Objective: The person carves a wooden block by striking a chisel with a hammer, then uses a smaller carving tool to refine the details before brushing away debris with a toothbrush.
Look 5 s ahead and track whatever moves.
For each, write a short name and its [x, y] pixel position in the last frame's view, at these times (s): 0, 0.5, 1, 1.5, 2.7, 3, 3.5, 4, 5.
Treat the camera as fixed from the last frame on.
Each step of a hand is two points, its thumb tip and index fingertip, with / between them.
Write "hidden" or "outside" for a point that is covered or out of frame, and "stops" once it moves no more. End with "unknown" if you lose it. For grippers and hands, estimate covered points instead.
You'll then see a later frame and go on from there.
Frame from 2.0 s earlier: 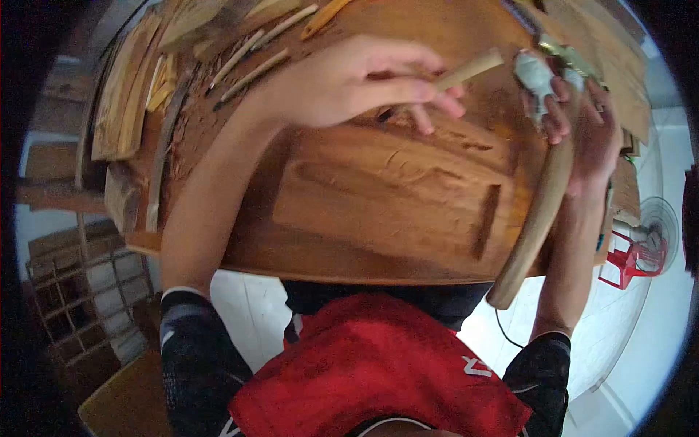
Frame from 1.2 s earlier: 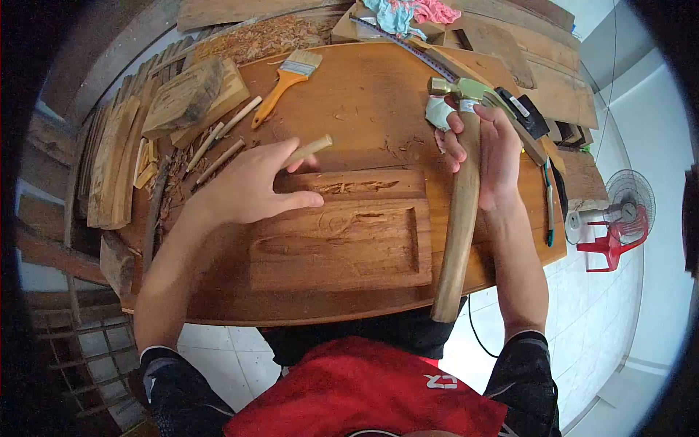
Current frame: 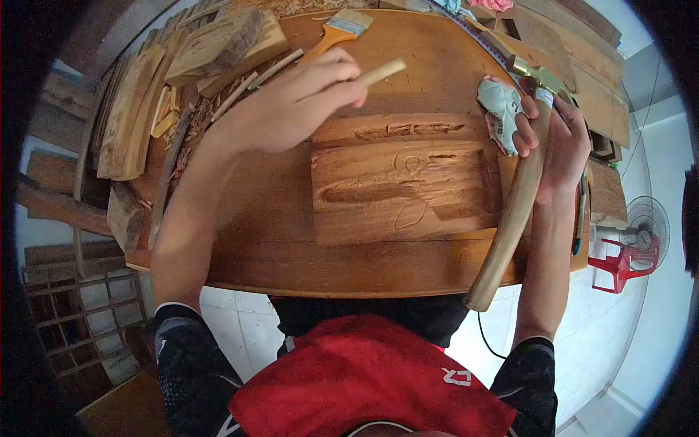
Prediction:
claw hammer with wooden handle: [530, 169] [529, 165] [525, 160] [525, 164] [558, 60] [572, 49] [552, 94] [538, 187] [499, 225]
chisel with wooden handle: [360, 81] [365, 81] [368, 87] [371, 89] [390, 99] [395, 103] [394, 105] [397, 117] [343, 78]
left hand: [358, 85]/[352, 97] [371, 97]/[379, 82] [368, 102]/[377, 87] [369, 105]/[378, 89] [384, 120]/[389, 102] [386, 126]/[393, 108] [389, 126]/[391, 108] [384, 139]/[382, 123] [340, 103]/[340, 93]
right hand: [560, 99]/[536, 100] [555, 99]/[516, 85] [555, 97]/[526, 101] [558, 103]/[510, 86] [496, 32]/outside [508, 28]/[506, 4] [513, 82]/[520, 68] [515, 179]/[517, 165] [490, 215]/[484, 224]

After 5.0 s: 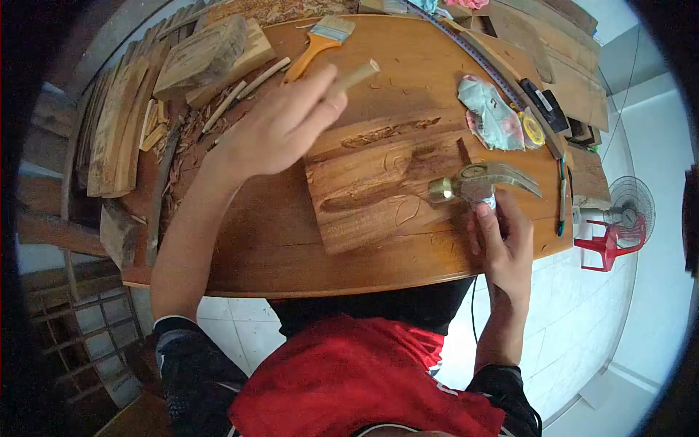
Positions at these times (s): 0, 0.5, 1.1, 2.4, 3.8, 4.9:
claw hammer with wooden handle: [487, 213] [489, 214] [480, 258] [517, 236] [546, 243] [575, 268]
chisel with wooden handle: [336, 86] [380, 122] [287, 138] [396, 217] [468, 197] [475, 179]
carved wooden block: [391, 178] [391, 178] [387, 178] [414, 186] [429, 201] [429, 201]
left hand: [335, 110]/[335, 100] [368, 128]/[362, 114] [305, 164]/[282, 157] [398, 232]/[399, 208] [452, 207]/[460, 199] [467, 194]/[465, 183]
right hand: [478, 204]/[473, 213] [476, 206]/[473, 216] [460, 247]/[464, 234] [539, 198]/[516, 185] [558, 228]/[548, 216] [578, 250]/[571, 228]

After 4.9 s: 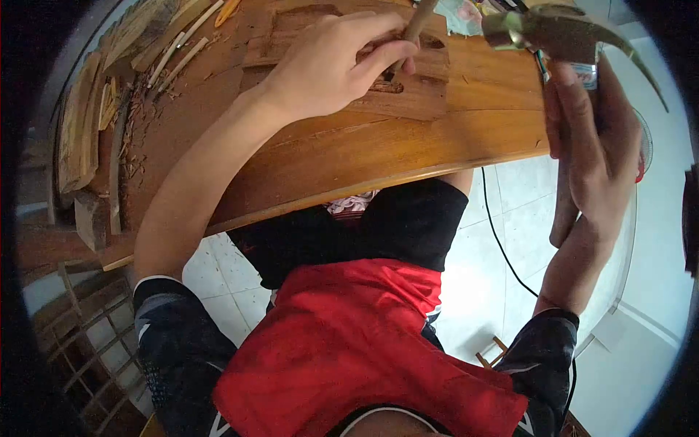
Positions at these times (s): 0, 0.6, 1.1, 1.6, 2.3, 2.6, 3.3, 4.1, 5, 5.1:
claw hammer with wooden handle: [573, 109] [533, 107] [513, 110] [490, 121] [522, 82] [550, 48] [455, 156] [535, 142] [529, 145] [542, 149]
chisel with wooden handle: [411, 35] [367, 49] [391, 46] [362, 48] [364, 51] [363, 48] [414, 60] [441, 63] [434, 71] [431, 69]
carved wooden block: [355, 63] [355, 63] [355, 63] [355, 63] [355, 63] [355, 63] [329, 75] [344, 66] stops
left hand: [403, 50]/[402, 46] [382, 30]/[377, 40] [385, 57]/[394, 45] [365, 43]/[368, 53] [354, 69]/[364, 63] [356, 71]/[367, 61] [398, 65]/[413, 68] [438, 65]/[440, 61] [429, 72]/[429, 64] [429, 73]/[429, 64]
right hand: [566, 73]/[549, 62] [517, 76]/[509, 69] [495, 83]/[495, 79] [463, 105]/[465, 92] [496, 52]/[494, 39] [502, 17]/[509, 7] [406, 138]/[453, 117] [550, 104]/[528, 98] [547, 91]/[525, 94] [561, 91]/[540, 93]

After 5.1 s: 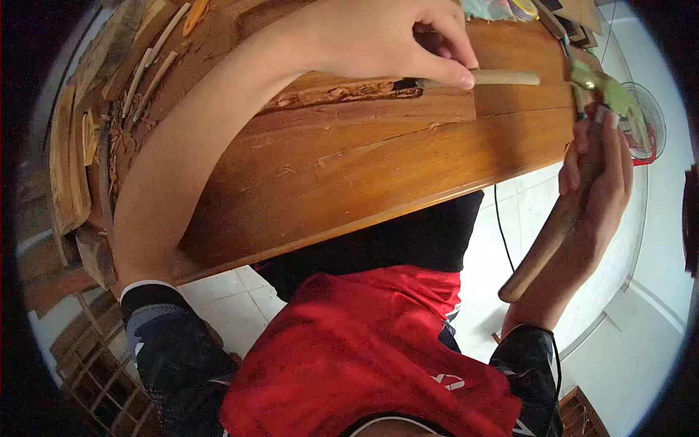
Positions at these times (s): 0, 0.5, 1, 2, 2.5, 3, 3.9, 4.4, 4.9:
claw hammer with wooden handle: [584, 175] [589, 178] [577, 186] [558, 197] [561, 190] [555, 170] [537, 135] stops
chisel with wooden handle: [470, 78] [461, 81] [454, 84] [439, 90] [441, 81] [211, 26] [205, 54] [330, 112] [347, 69]
left hand: [468, 85]/[465, 68] [460, 88]/[451, 66] [459, 99]/[453, 72] [463, 94]/[447, 71] [447, 94]/[437, 64] outside [225, 60]/[230, 36] [303, 130]/[362, 94] [321, 92]/[355, 61]
right hand: [613, 114]/[586, 106] [619, 117]/[588, 105] [613, 120]/[583, 122] [586, 124]/[555, 135] [593, 123]/[559, 122] [588, 111]/[554, 105] [569, 75]/[529, 71] stops

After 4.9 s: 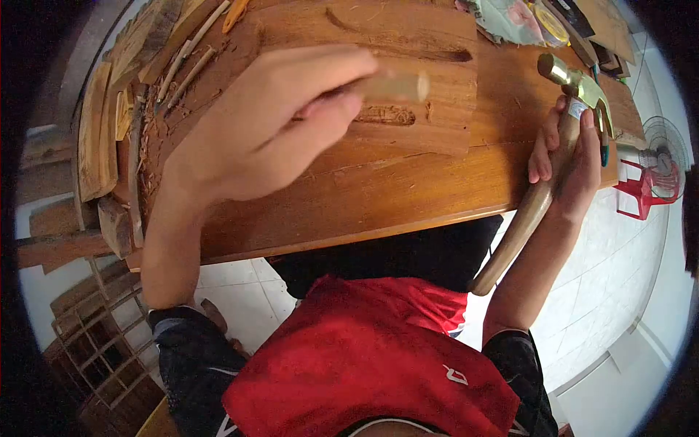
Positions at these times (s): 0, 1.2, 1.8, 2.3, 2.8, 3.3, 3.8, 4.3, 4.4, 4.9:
claw hammer with wooden handle: [554, 164] [656, 197] [652, 194] [597, 202] [546, 246] [564, 240] [563, 178] [560, 173] [561, 173] [560, 179]
chisel with wooden handle: [371, 87] [477, 72] [486, 73] [497, 100] [490, 113] [476, 133] [310, 3] [336, 53] [365, 47] [468, 22]
left hand: [345, 108]/[380, 80] [465, 88]/[496, 64] [474, 89]/[486, 88] [479, 113]/[487, 96] [478, 130]/[489, 115] [469, 138]/[474, 129] outside [342, 63]/[345, 33] [367, 57]/[369, 30] [468, 21]/[483, 17]

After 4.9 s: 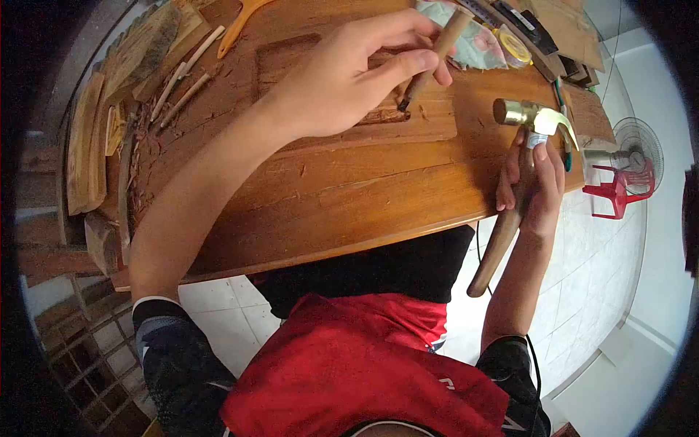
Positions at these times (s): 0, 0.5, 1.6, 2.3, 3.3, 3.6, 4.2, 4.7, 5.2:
claw hammer with wooden handle: [521, 186] [586, 147] [551, 170] [531, 186] [523, 190] [521, 195] stops
chisel with wooden handle: [434, 58] [462, 79] [461, 100] [351, 44] [360, 129] [176, 105] [131, 93] [172, 113] [214, 125]
left hand: [433, 57]/[447, 52] [454, 81]/[471, 75] [458, 97]/[460, 94] [366, 29]/[379, 50] [347, 135]/[361, 120] [183, 113]/[184, 109] [130, 86]/[138, 76] [169, 113]/[167, 110] [161, 98]/[169, 93]
right hand: [541, 140]/[516, 138] [618, 103]/[575, 99] [560, 95]/[542, 119] [554, 122]/[526, 135] [556, 137]/[525, 143] [554, 136]/[524, 139] stops

